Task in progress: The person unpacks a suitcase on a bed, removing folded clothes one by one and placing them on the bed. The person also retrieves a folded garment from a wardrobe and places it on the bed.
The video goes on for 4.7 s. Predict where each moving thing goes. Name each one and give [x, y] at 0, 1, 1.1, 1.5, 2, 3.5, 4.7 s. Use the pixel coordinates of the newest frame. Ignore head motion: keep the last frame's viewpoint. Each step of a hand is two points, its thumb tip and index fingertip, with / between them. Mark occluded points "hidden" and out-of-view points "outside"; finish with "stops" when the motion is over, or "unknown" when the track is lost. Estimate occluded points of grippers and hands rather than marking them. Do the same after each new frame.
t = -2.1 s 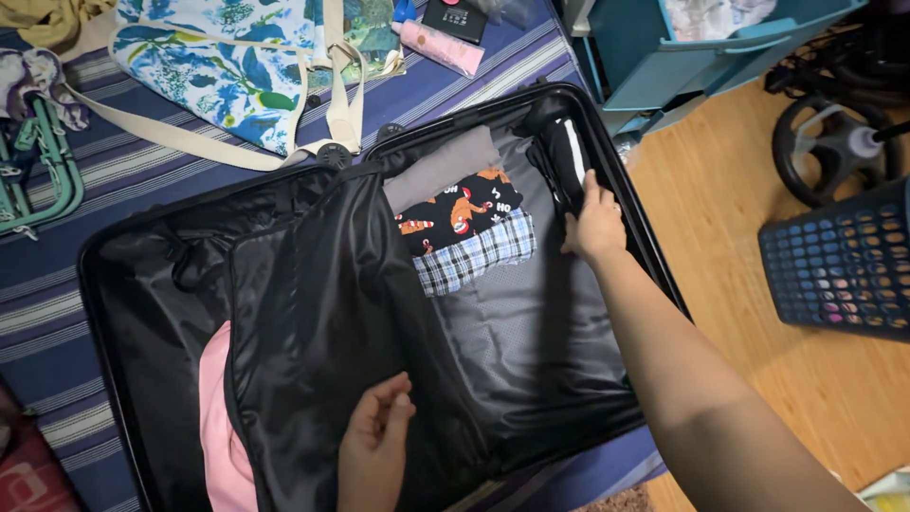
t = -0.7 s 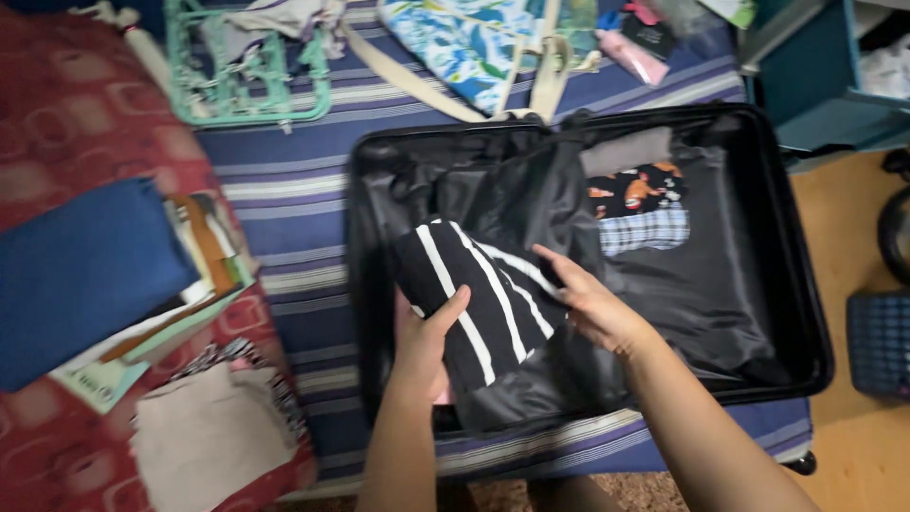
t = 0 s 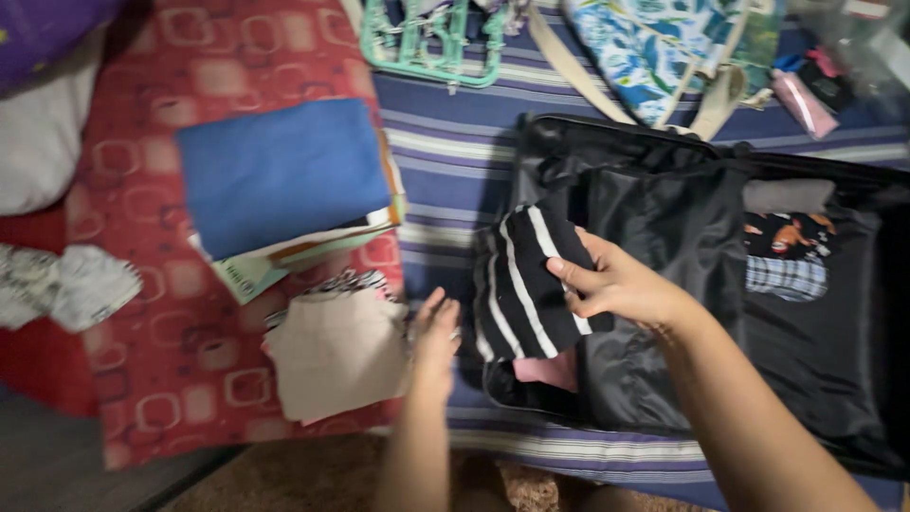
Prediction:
black and white striped shirt: [529, 284] [352, 373] [328, 362] [266, 350] [296, 327] [483, 268] [419, 254]
folded blue garment: [284, 174] [284, 174] [284, 174] [284, 174] [284, 174] [156, 119] [295, 333]
left hand: [456, 299]/[445, 283] [312, 355]/[328, 332] [305, 369]/[311, 351] [257, 365]/[251, 342] [277, 345]/[261, 315] [104, 159]/[128, 139] [269, 371]/[234, 367]
right hand: [556, 269]/[540, 254] [420, 357]/[413, 326] [395, 346]/[386, 319] [332, 333]/[319, 310] [369, 338]/[362, 281] [524, 267]/[520, 256] [466, 252]/[462, 236]

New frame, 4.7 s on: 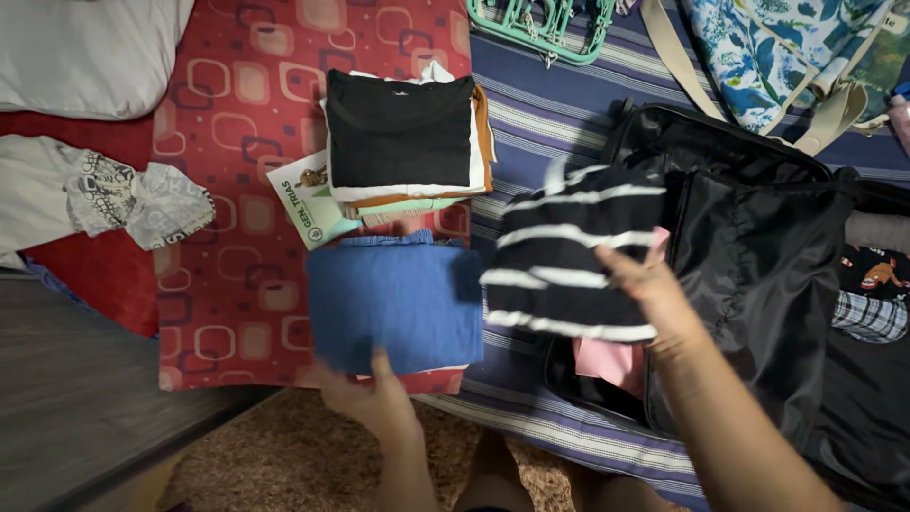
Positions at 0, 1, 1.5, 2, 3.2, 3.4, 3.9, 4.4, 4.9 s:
black and white striped shirt: [576, 253] [402, 304] [403, 297] [424, 301] stops
folded blue garment: [395, 306] [471, 300] stops
blue plaid shorts: [867, 317] [867, 317] [867, 317] [867, 317] [855, 322] outside [846, 397] [715, 362] [624, 337]
left hand: [379, 345]/[338, 333] [372, 328]/[321, 290] [457, 293]/[415, 260] [692, 340]/[699, 306] [793, 378]/[794, 355] [842, 378]/[838, 360] [876, 370]/[878, 383] [712, 348]/[714, 336] [545, 336]/[553, 316]
right hand: [606, 257]/[593, 237] [452, 344]/[451, 294] [518, 382]/[509, 300] [717, 338]/[708, 309] [864, 326]/[853, 312] outside/[898, 339] [853, 395]/[821, 366] [754, 377]/[764, 308] [686, 363]/[667, 305]

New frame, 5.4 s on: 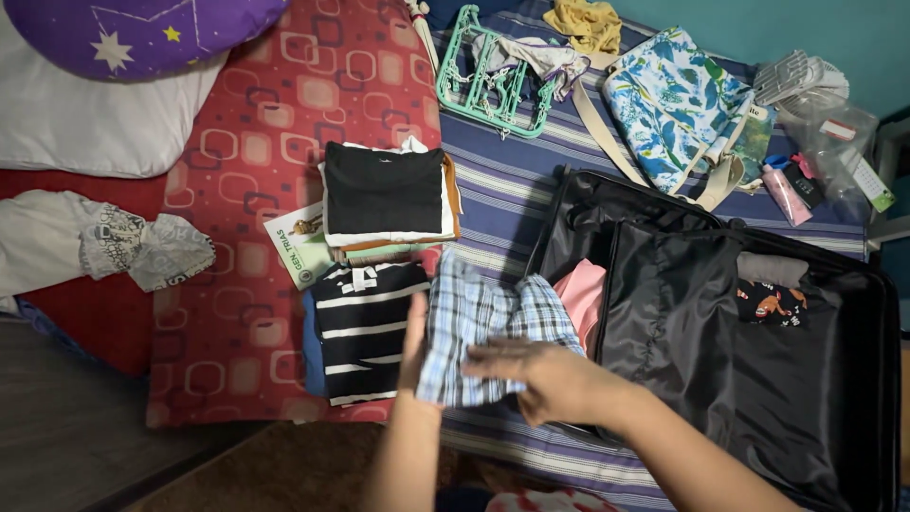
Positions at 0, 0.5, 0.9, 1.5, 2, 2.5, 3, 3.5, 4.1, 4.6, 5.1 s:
blue plaid shorts: [491, 330] [462, 243] [392, 197] [381, 195] stops
black sloth-print shorts: [772, 303] [772, 303] [772, 303] [772, 303] [772, 303] [763, 301] [775, 302] [751, 335] [660, 355] [635, 364] [539, 356]
left hand: [423, 295]/[476, 286] [425, 228]/[435, 208] [352, 200]/[351, 182] [511, 224]/[509, 216] [648, 339]/[647, 330] [675, 343]/[673, 336] [674, 319]/[669, 313] [736, 309]/[742, 319] [628, 334]/[631, 313] [538, 333]/[565, 338] [490, 304]/[560, 315]
right hand: [531, 407]/[461, 364] [486, 318]/[425, 288] [473, 291]/[435, 249] [552, 299]/[537, 258] [721, 340]/[708, 328] [737, 313]/[729, 313] [765, 311]/[762, 302] [744, 354]/[729, 328] [703, 378]/[704, 339] [681, 365]/[664, 352] [591, 443]/[543, 361]

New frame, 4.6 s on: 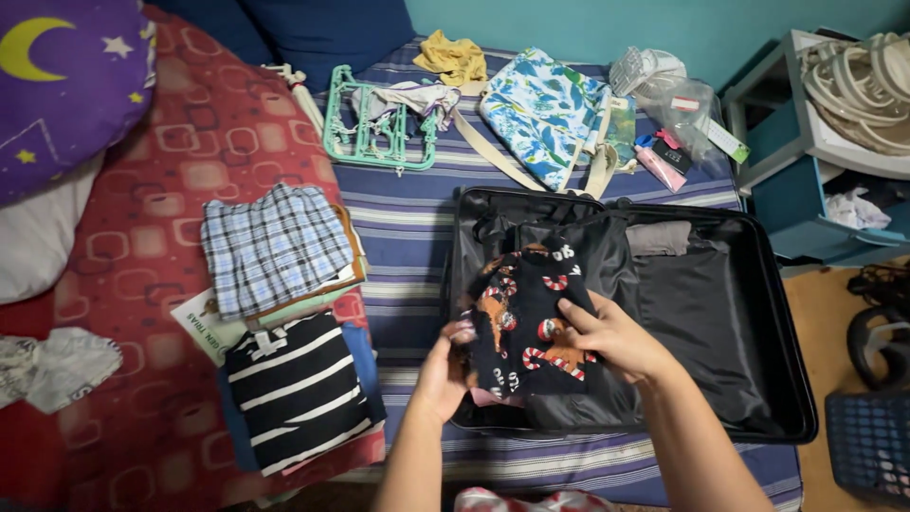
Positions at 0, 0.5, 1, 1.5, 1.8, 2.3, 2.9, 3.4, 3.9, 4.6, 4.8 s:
black sloth-print shorts: [526, 324] [429, 338] [388, 363] [319, 280] [273, 249] [264, 263] [255, 256] [237, 237] stops
gray shirt: [658, 238] [658, 238] [658, 238] [658, 238] [658, 238] [658, 238] [658, 238] [658, 238] [658, 238] [633, 223] [635, 238]
left hand: [449, 326]/[476, 323] [380, 308]/[444, 299] [338, 342]/[374, 325] [262, 253]/[245, 232] [229, 230]/[181, 204] [218, 264]/[169, 230] [276, 234]/[259, 208] [478, 280]/[477, 275] [622, 309]/[614, 286] [620, 307]/[608, 282] [619, 304]/[608, 281]
right hand: [562, 312]/[552, 307] [501, 407]/[444, 346] [461, 320]/[459, 287] [358, 264]/[353, 241] [296, 239]/[304, 193] [307, 257]/[309, 206] [345, 252]/[335, 218] [499, 266]/[486, 262] [640, 278]/[637, 271] [637, 237]/[621, 211] [637, 251]/[627, 233]

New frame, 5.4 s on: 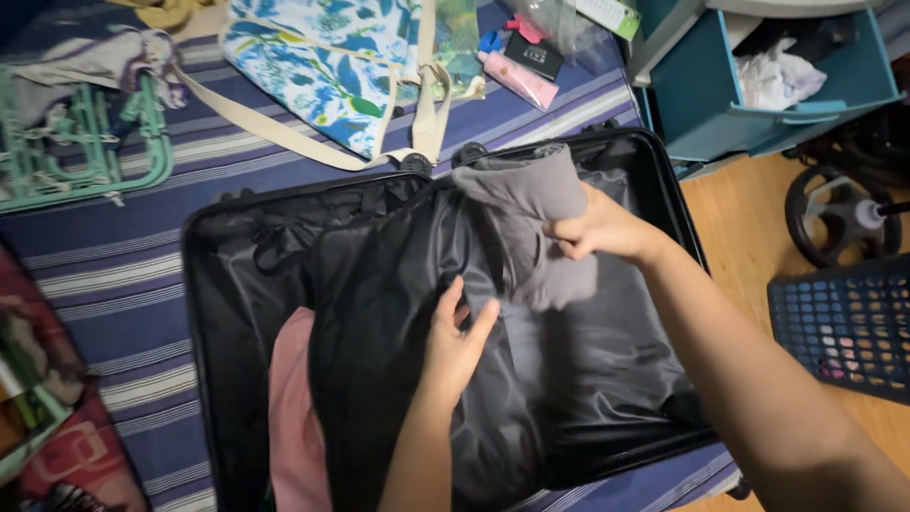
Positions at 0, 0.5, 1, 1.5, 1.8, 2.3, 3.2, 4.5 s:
gray shirt: [529, 228] [374, 403] outside outside outside outside outside outside
left hand: [493, 308]/[461, 282] [356, 410]/[360, 356] outside outside outside outside outside outside
right hand: [555, 240]/[543, 199] [436, 342]/[439, 300] [346, 487]/[334, 429] outside/[318, 463] outside/[132, 449] outside outside outside

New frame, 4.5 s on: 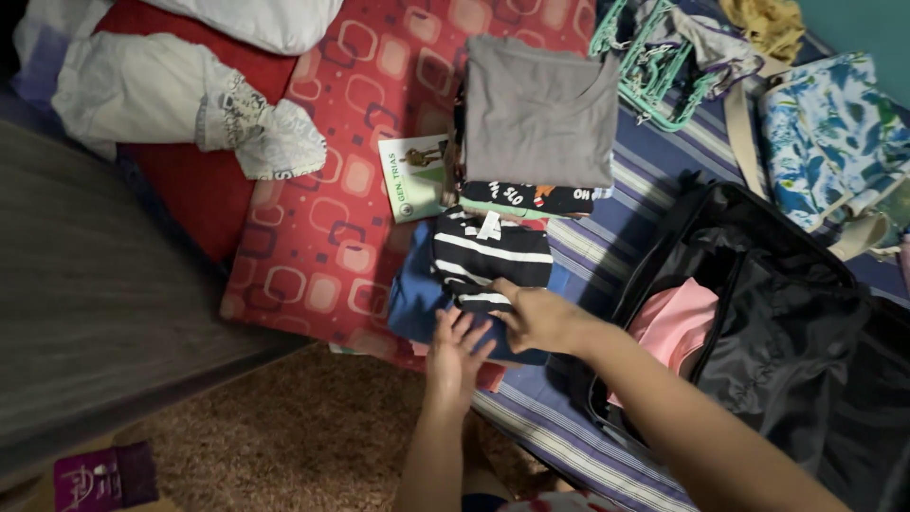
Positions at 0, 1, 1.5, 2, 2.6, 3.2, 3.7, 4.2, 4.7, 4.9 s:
black and white striped shirt: [491, 263] [505, 293] [516, 275] [533, 422] outside outside outside hidden hidden outside
gray shirt: [539, 114] [556, 99] [619, 32] [572, 349] [463, 407] outside outside hidden hidden hidden
left hand: [438, 315]/[458, 307] [459, 285]/[490, 268] [476, 279]/[509, 257] [512, 340]/[541, 304] outside/[374, 427] outside outside unknown
right hand: [506, 331]/[494, 296] [544, 177]/[528, 120] [645, 77]/[660, 21] [608, 445]/[579, 367] [547, 276]/[522, 278] [140, 453]/[82, 370] [47, 510]/[48, 410] unknown

